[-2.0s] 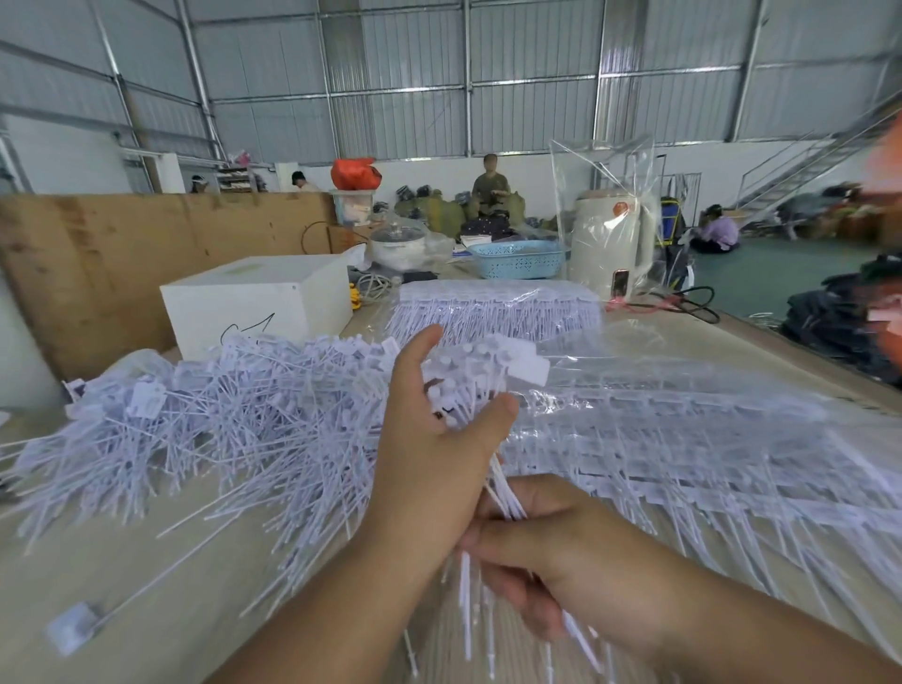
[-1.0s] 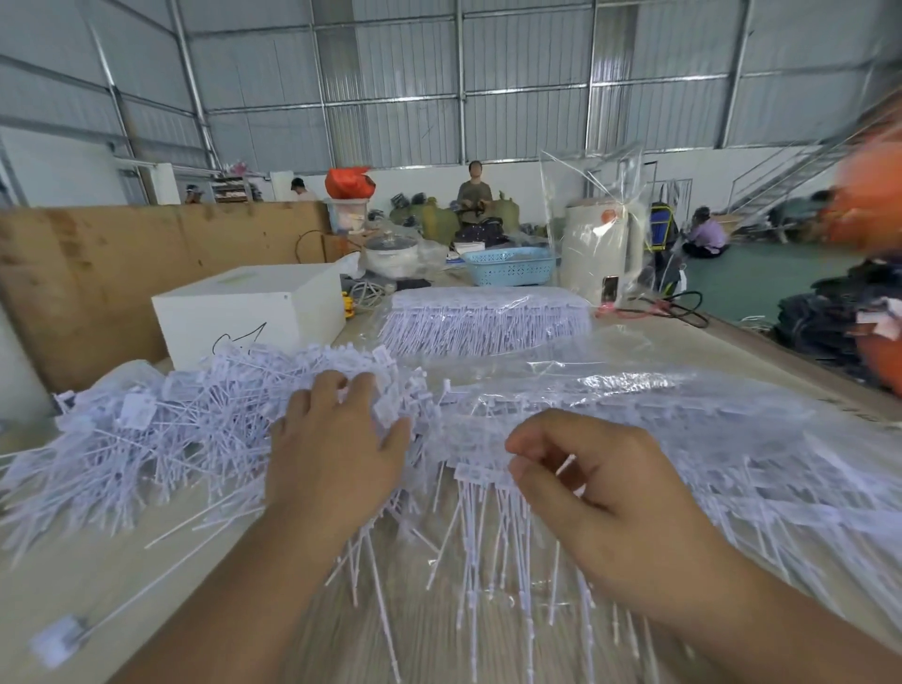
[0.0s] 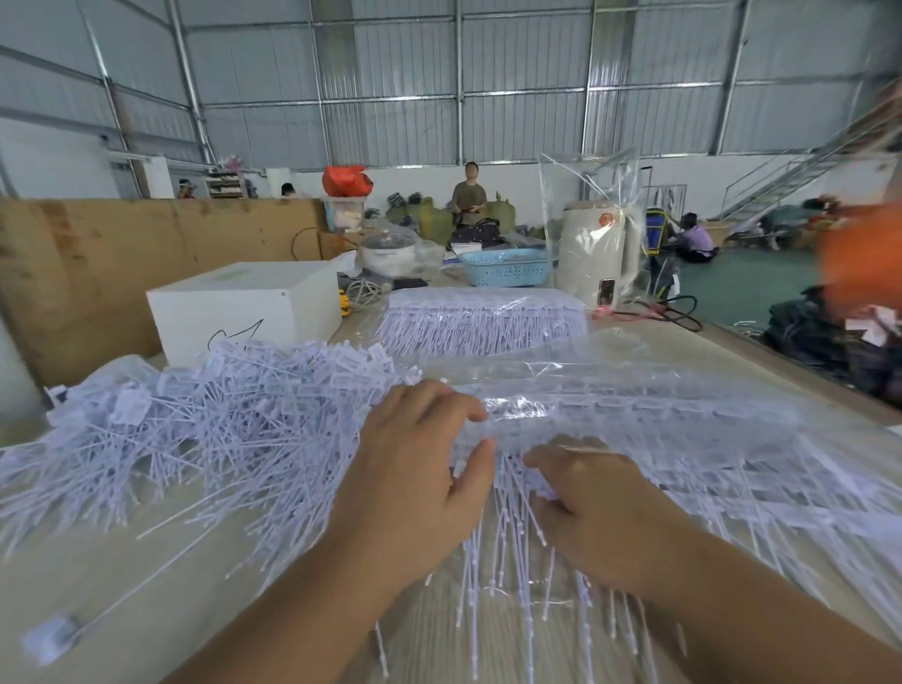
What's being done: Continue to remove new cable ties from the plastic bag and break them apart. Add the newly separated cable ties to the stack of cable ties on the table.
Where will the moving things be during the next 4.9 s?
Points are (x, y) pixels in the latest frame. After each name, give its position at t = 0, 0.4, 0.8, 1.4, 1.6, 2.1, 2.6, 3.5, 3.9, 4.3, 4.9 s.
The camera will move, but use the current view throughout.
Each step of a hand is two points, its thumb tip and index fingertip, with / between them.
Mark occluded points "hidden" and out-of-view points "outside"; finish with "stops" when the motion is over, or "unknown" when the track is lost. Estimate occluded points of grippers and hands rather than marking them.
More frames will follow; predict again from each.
clear plastic bag of cable tie strips: (648, 430) (647, 436) (650, 432) (646, 430) (649, 428) (634, 431) (629, 414) (651, 402) (663, 403) (676, 393) (660, 390)
strip of white cable ties: hidden hidden hidden hidden hidden hidden hidden (512, 425) (505, 446) (481, 428) (496, 449)
left hand: (489, 437)/(492, 422) (473, 480)/(485, 455) (454, 477)/(478, 439) (479, 484)/(484, 497) (500, 491)/(490, 521) (559, 536)/(511, 530) (542, 518)/(531, 472) (533, 464)/(511, 402) (514, 424)/(499, 439) (465, 409)/(439, 377) (513, 471)/(519, 415)
right hand: (548, 492)/(529, 482) (543, 467)/(516, 452) (530, 497)/(510, 470) (524, 452)/(515, 423) (510, 476)/(501, 426) (503, 454)/(502, 427) (487, 434)/(496, 399) (524, 423)/(527, 396) (516, 430)/(502, 408) (540, 414)/(562, 434) (490, 457)/(479, 421)

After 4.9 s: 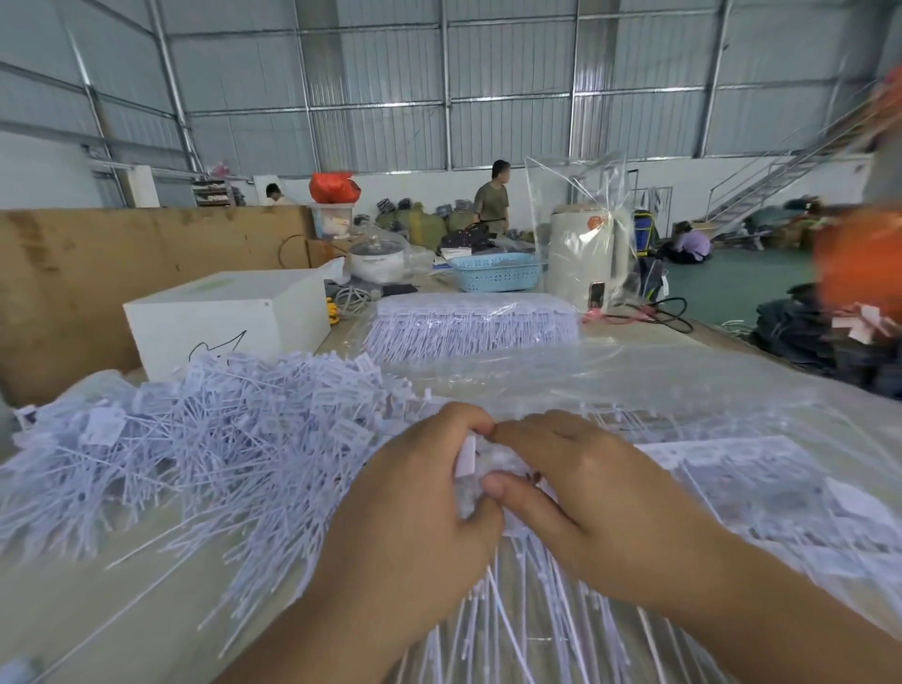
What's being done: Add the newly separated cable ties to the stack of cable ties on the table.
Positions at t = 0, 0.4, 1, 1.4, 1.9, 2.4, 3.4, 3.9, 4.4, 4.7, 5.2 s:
clear plastic bag of cable tie strips: (655, 402) (632, 403) (656, 411) (656, 416) (617, 423) (609, 432) (628, 454) (614, 455) (574, 456) (573, 442) (609, 451)
strip of white cable ties: (486, 465) (487, 454) (499, 462) (471, 440) (423, 418) (459, 432) (467, 455) (452, 460) (445, 439) (437, 424) (455, 422)
left hand: (505, 488)/(510, 429) (449, 451)/(437, 422) (517, 478)/(513, 466) (436, 416)/(424, 436) (344, 371)/(328, 366) (400, 434)/(411, 435) (504, 451)/(480, 423) (476, 433)/(476, 431) (429, 419)/(434, 396) (412, 403)/(421, 390) (428, 393)/(430, 388)
right hand: (480, 475)/(468, 435) (551, 439)/(595, 459) (490, 443)/(504, 447) (546, 432)/(548, 413) (557, 411)/(568, 397) (561, 422)/(580, 370) (434, 380)/(443, 435) (471, 423)/(471, 379) (547, 427)/(536, 396) (749, 288)/(637, 284) (519, 436)/(512, 390)

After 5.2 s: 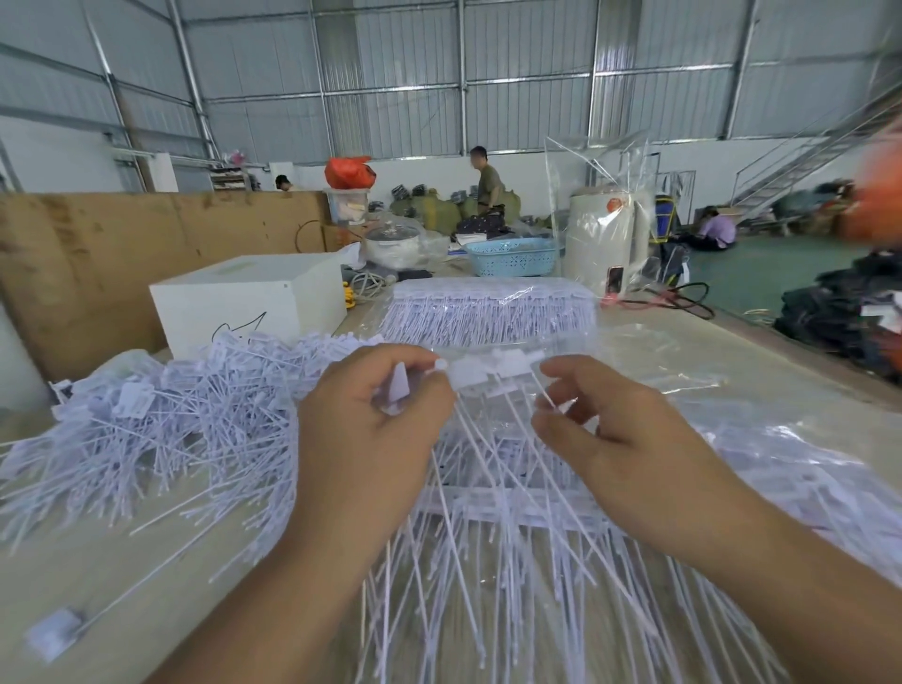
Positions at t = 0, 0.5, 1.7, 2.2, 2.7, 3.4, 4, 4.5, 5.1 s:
clear plastic bag of cable tie strips: (627, 423) (644, 420) (668, 425) (613, 428) (644, 439) (665, 445) (701, 449) stops
strip of white cable ties: (472, 395) (483, 389) (483, 365) (528, 392) (536, 430) (510, 466) (506, 463) (520, 466) (522, 473)
left hand: (446, 365)/(448, 360) (456, 370)/(477, 379) (483, 398)/(483, 384) (467, 390)/(462, 384) (467, 473)/(459, 476) (481, 471)/(520, 449) (503, 443)/(502, 421) (505, 465)/(507, 445) (534, 532)/(495, 517)
right hand: (535, 411)/(528, 366) (524, 412)/(510, 343) (500, 417)/(511, 403) (594, 366)/(604, 403) (588, 487)/(552, 394) (521, 489)/(502, 433) (514, 492)/(479, 467) (565, 454)/(538, 470) (541, 475)/(558, 488)

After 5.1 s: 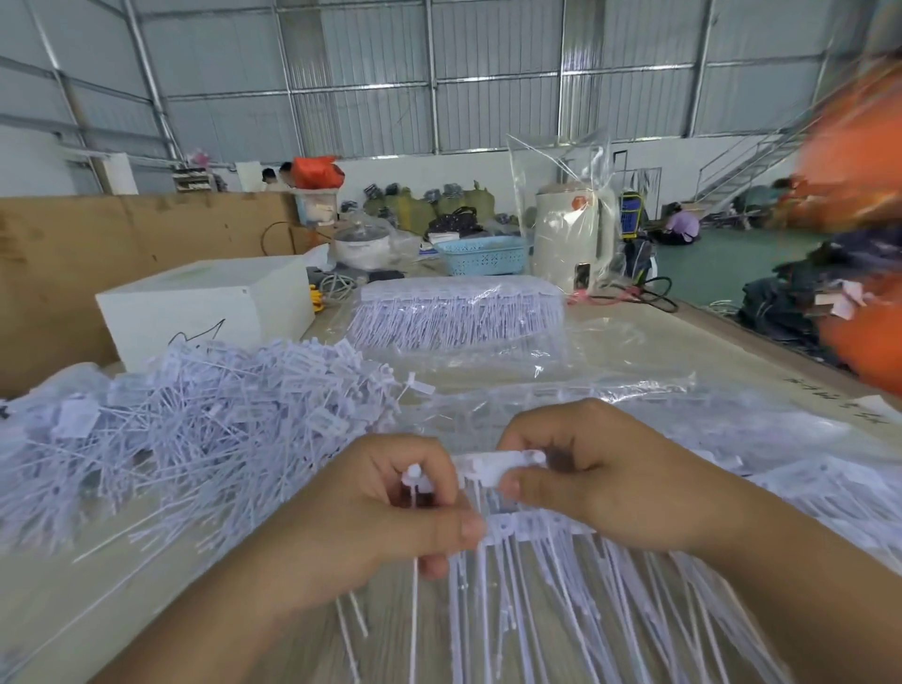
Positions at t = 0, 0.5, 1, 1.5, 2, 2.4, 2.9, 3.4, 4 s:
strip of white cable ties: (476, 479) (474, 446) (476, 460) (476, 440) (454, 438) (459, 446) (459, 458) (453, 475) (480, 518)
left hand: (485, 540)/(446, 527) (489, 439)/(415, 504) (500, 468)/(414, 499) (490, 451)/(424, 496) (465, 448)/(385, 478) (475, 428)/(451, 461) (491, 457)/(503, 419) (461, 430)/(462, 463) (526, 563)/(512, 542)
right hand: (498, 479)/(514, 492) (489, 409)/(505, 448) (488, 432)/(528, 478) (472, 411)/(479, 465) (463, 412)/(484, 476) (461, 436)/(484, 493) (451, 436)/(491, 517) (522, 460)/(478, 359) (497, 452)/(463, 389)

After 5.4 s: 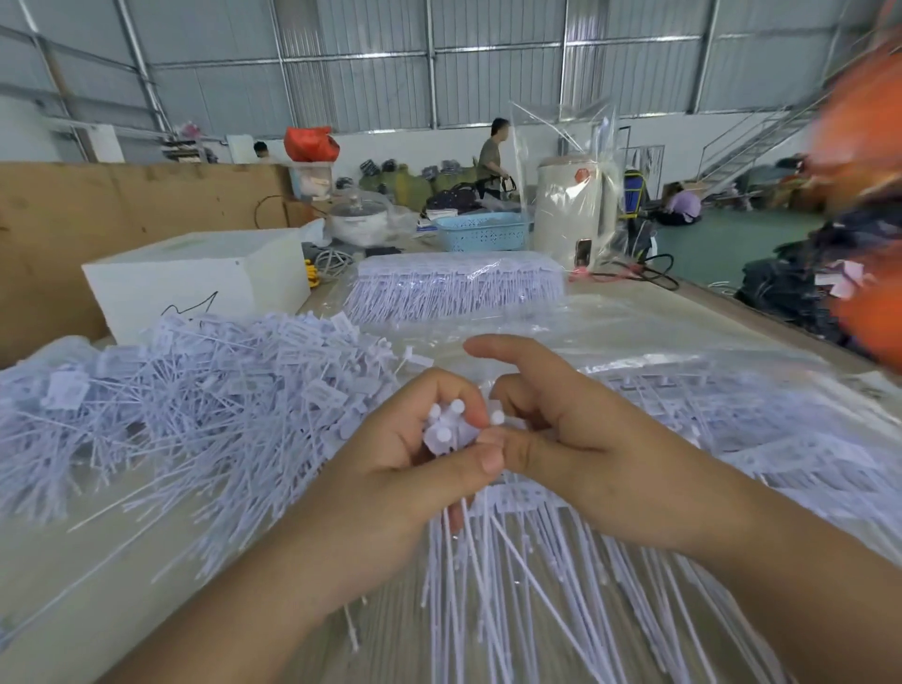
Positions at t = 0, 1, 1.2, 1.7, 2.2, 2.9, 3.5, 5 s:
strip of white cable ties: (455, 444) (432, 472) (416, 446) (421, 466) (398, 430) (405, 422) (404, 418) (449, 448)
strip of white cable ties: hidden hidden hidden (511, 464) (491, 424) (484, 418) (497, 422) (530, 426)
left hand: (510, 468)/(490, 446) (482, 507)/(476, 491) (474, 468)/(454, 466) (493, 521)/(464, 502) (486, 458)/(419, 448) (483, 430)/(446, 429) (462, 431)/(456, 423) (497, 469)/(501, 444)
right hand: (484, 435)/(453, 342) (463, 473)/(434, 369) (502, 408)/(473, 356) (494, 490)/(496, 473) (472, 424)/(538, 448) (490, 403)/(545, 452) (493, 431)/(531, 451) (503, 429)/(549, 454)

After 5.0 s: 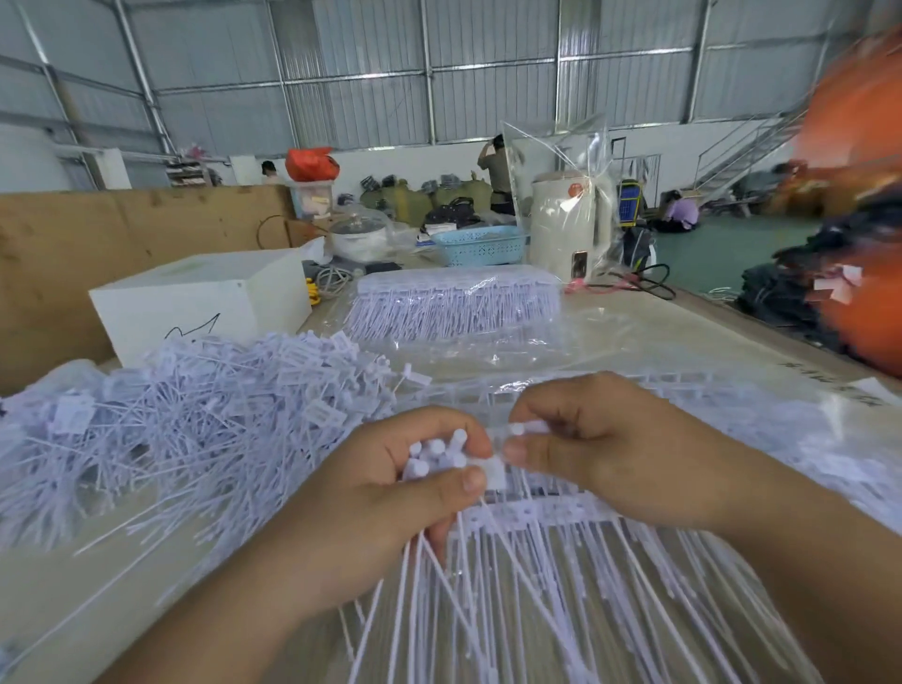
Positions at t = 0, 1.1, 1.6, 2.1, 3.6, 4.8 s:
strip of white cable ties: (440, 468) (437, 492) (431, 492) (447, 461) (412, 439) (446, 487)
strip of white cable ties: (519, 444) (516, 474) (527, 460) (514, 463) (572, 355) (527, 472)
left hand: (486, 489)/(491, 463) (466, 528)/(504, 495) (494, 545)/(485, 498) (513, 492)/(494, 468) (477, 457)/(458, 426) (497, 537)/(504, 497)
right hand: (494, 447)/(539, 472) (469, 515)/(535, 498) (496, 473)/(483, 429) (487, 482)/(456, 400) (539, 334)/(573, 387) (491, 523)/(454, 439)

